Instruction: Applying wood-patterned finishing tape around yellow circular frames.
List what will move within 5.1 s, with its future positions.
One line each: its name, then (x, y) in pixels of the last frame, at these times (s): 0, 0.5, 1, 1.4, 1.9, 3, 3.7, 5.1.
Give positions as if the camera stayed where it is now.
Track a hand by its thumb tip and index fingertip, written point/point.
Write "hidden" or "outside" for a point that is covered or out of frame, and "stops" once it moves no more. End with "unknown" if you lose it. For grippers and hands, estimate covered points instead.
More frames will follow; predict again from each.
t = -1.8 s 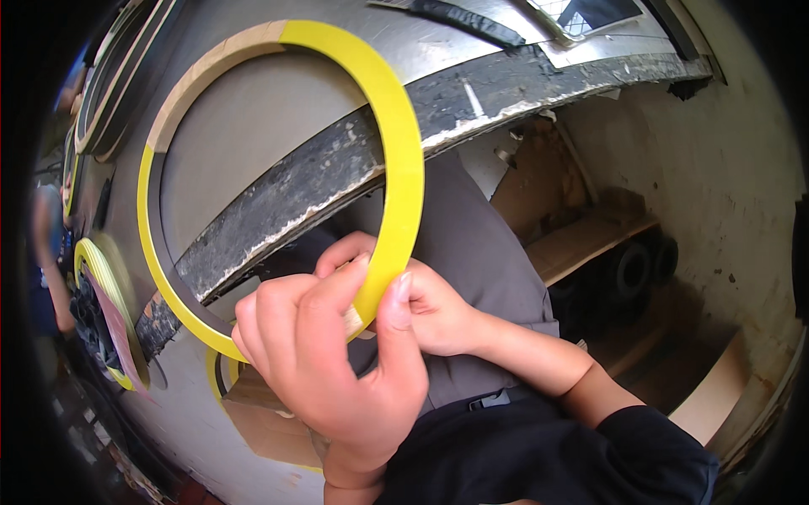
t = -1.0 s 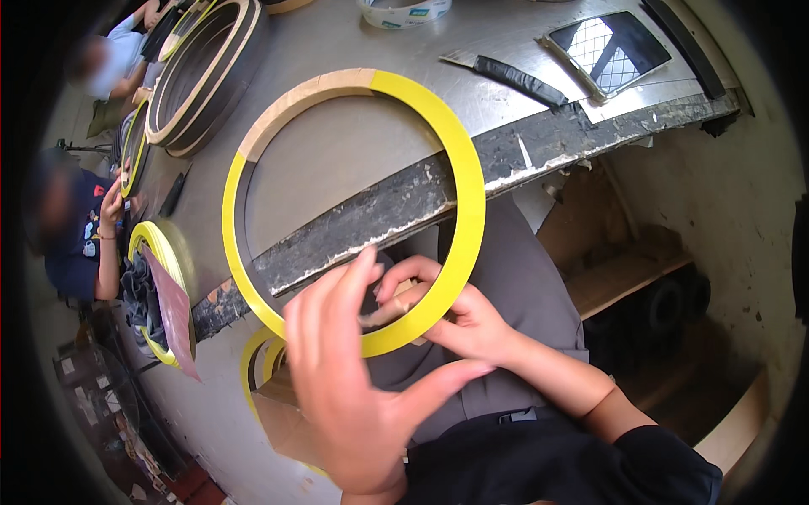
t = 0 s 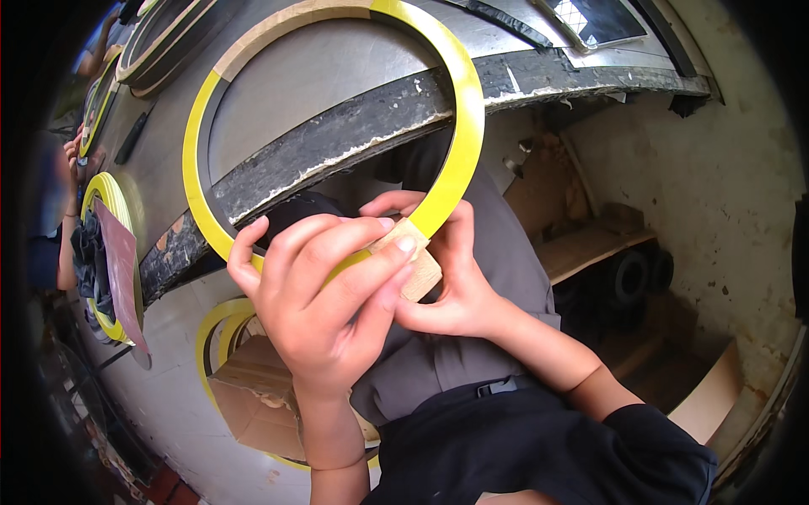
yellow circular frame: (469, 126) (465, 125) (462, 118) (467, 121) (470, 124) (197, 218) (202, 207) (434, 151)
wood-patterned tape roll: (421, 275) (433, 265) (425, 276) (425, 275) (518, 316) (375, 155) (349, 185) (394, 267)
left hand: (390, 272)/(398, 249) (394, 264)/(397, 248) (398, 259)/(395, 243) (402, 262)/(401, 247) (396, 258)/(402, 250) (411, 258)/(360, 300) (313, 201)/(360, 153) (357, 289)/(384, 244)
right hand: (383, 303)/(407, 211) (390, 291)/(433, 229) (392, 288)/(408, 244) (393, 285)/(402, 241) (460, 332)/(471, 288) (345, 153)/(376, 146) (319, 94)/(373, 91) (389, 282)/(416, 240)

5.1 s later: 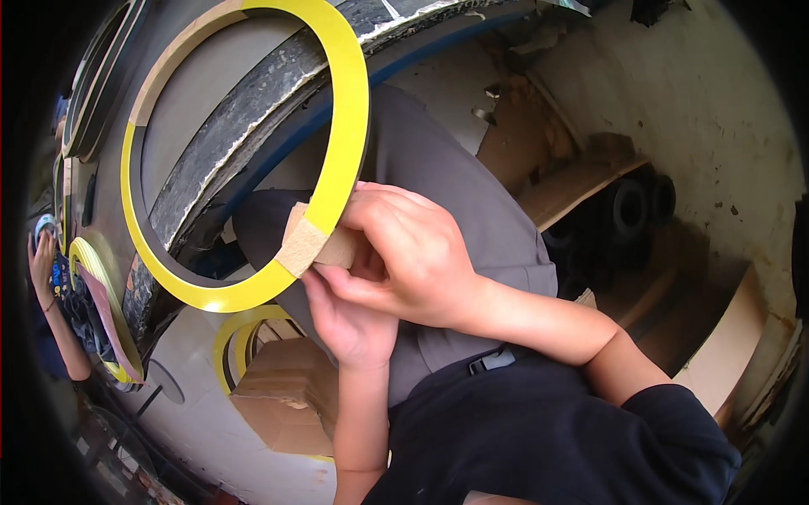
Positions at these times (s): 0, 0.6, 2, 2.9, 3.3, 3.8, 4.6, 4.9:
yellow circular frame: (350, 114) (364, 94) (143, 245) (150, 242) (406, 92) (390, 89) (359, 87) (358, 85)
wood-patterned tape roll: (336, 247) (396, 273) (220, 191) (293, 179) (308, 178) (350, 252) (361, 260) (364, 263)
left hand: (310, 278)/(328, 225) (314, 257)/(302, 228) (339, 245)/(269, 248) (256, 217)/(273, 176) (274, 205)/(318, 148) (315, 271)/(325, 230) (303, 245)/(292, 200) (322, 208)/(328, 210)
right hand: (329, 265)/(340, 214) (378, 301)/(367, 274) (280, 136)/(280, 107) (245, 82)/(241, 59) (377, 211)/(388, 205) (341, 246)/(310, 231) (333, 242)/(336, 257) (334, 239)/(323, 257)

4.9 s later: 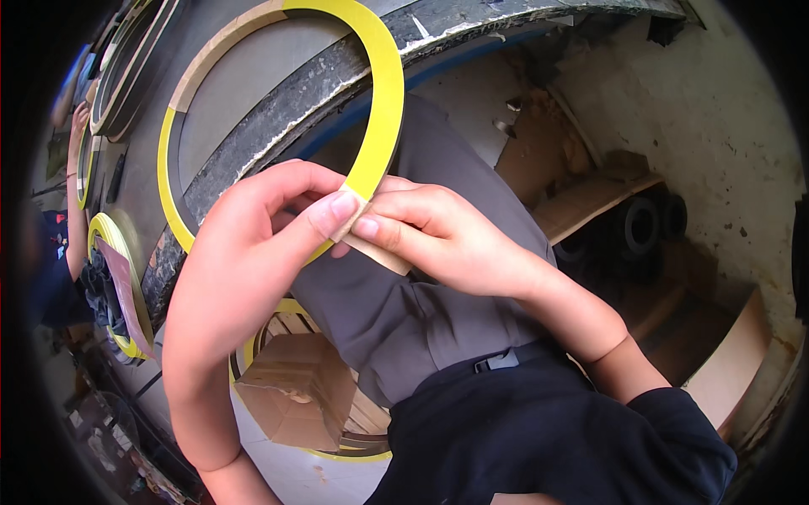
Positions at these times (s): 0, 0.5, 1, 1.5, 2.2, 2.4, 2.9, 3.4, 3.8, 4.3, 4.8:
yellow circular frame: (387, 95) (385, 86) (387, 77) (390, 89) (385, 89) (381, 96) stops
wood-patterned tape roll: (383, 254) (360, 227) (370, 69) outside stops
left hand: (349, 201)/(354, 204) (350, 184)/(357, 187) (360, 188)/(363, 191) (360, 186)/(367, 187) (353, 178)/(359, 178) (350, 178)/(353, 176) (357, 185)/(355, 189) (365, 199)/(365, 188) (363, 195)/(362, 185) stops
right hand: (358, 229)/(346, 247) (362, 225)/(364, 227) (364, 117)/(368, 89) (414, 25)/(458, 54) (366, 215)/(351, 231) (366, 217)/(354, 228) (363, 224)/(359, 225) (383, 225)/(379, 219) (382, 207)/(379, 214) (379, 215)/(389, 220) (364, 238)/(369, 233)

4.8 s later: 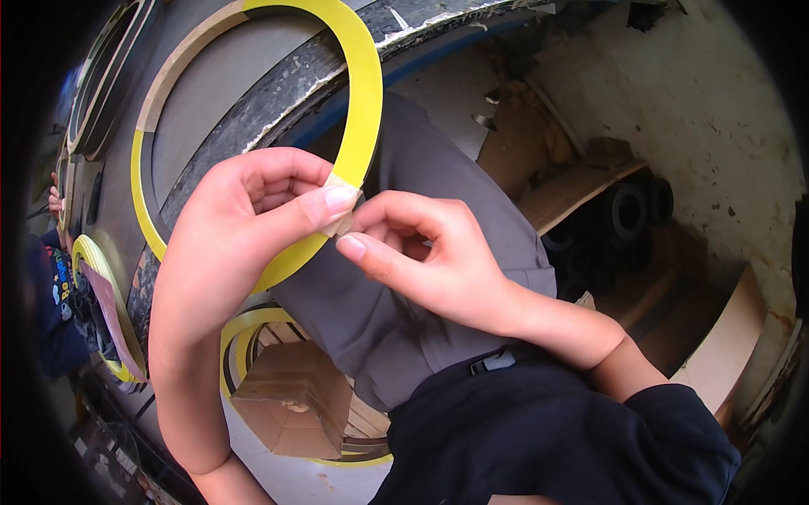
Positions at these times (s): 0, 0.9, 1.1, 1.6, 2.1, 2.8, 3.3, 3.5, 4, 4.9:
yellow circular frame: (365, 98) (365, 99) (363, 100) (368, 88) (364, 81) (368, 70) (369, 81) (370, 79) (359, 76) (356, 78)
clear tape roll with printed white core: outside outside outside outside outside outside outside outside (266, 285) (391, 291)
small scrap of wood-patterned tape: hidden (347, 241) (387, 181) (422, 170) stops
left hand: (344, 197)/(345, 189) (349, 199)/(344, 190) (345, 203)/(342, 192) (353, 202)/(350, 191) (329, 214)/(324, 187) (324, 251)/(347, 232) (327, 232)/(355, 241) (326, 228)/(357, 233) (310, 225)/(340, 221) (302, 208)/(331, 206)
right hand: (349, 246)/(354, 240) (360, 223)/(349, 251) (396, 176)/(378, 214) (481, 164)/(494, 168) (341, 204)/(349, 215) (340, 198)/(349, 222) (366, 207)/(432, 211) outside (472, 415)/(424, 296) (434, 264)/(386, 223)

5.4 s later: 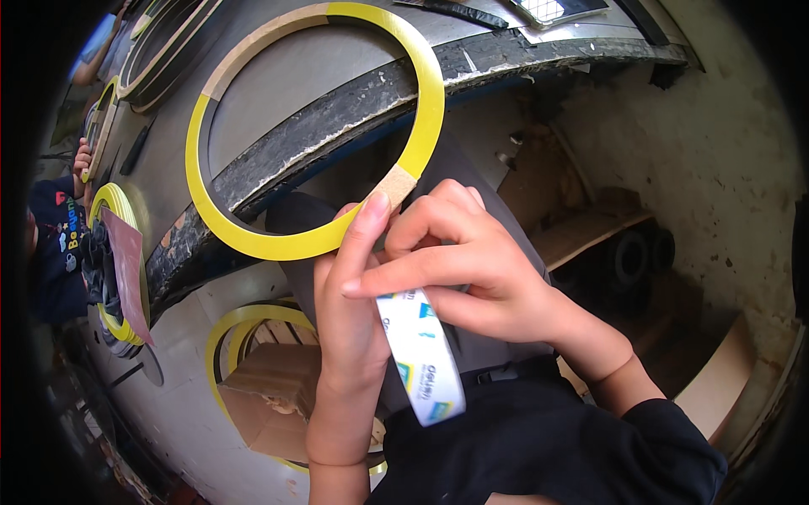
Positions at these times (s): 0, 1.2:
right hand: (420, 294)/(363, 292) (456, 377)/(437, 339)

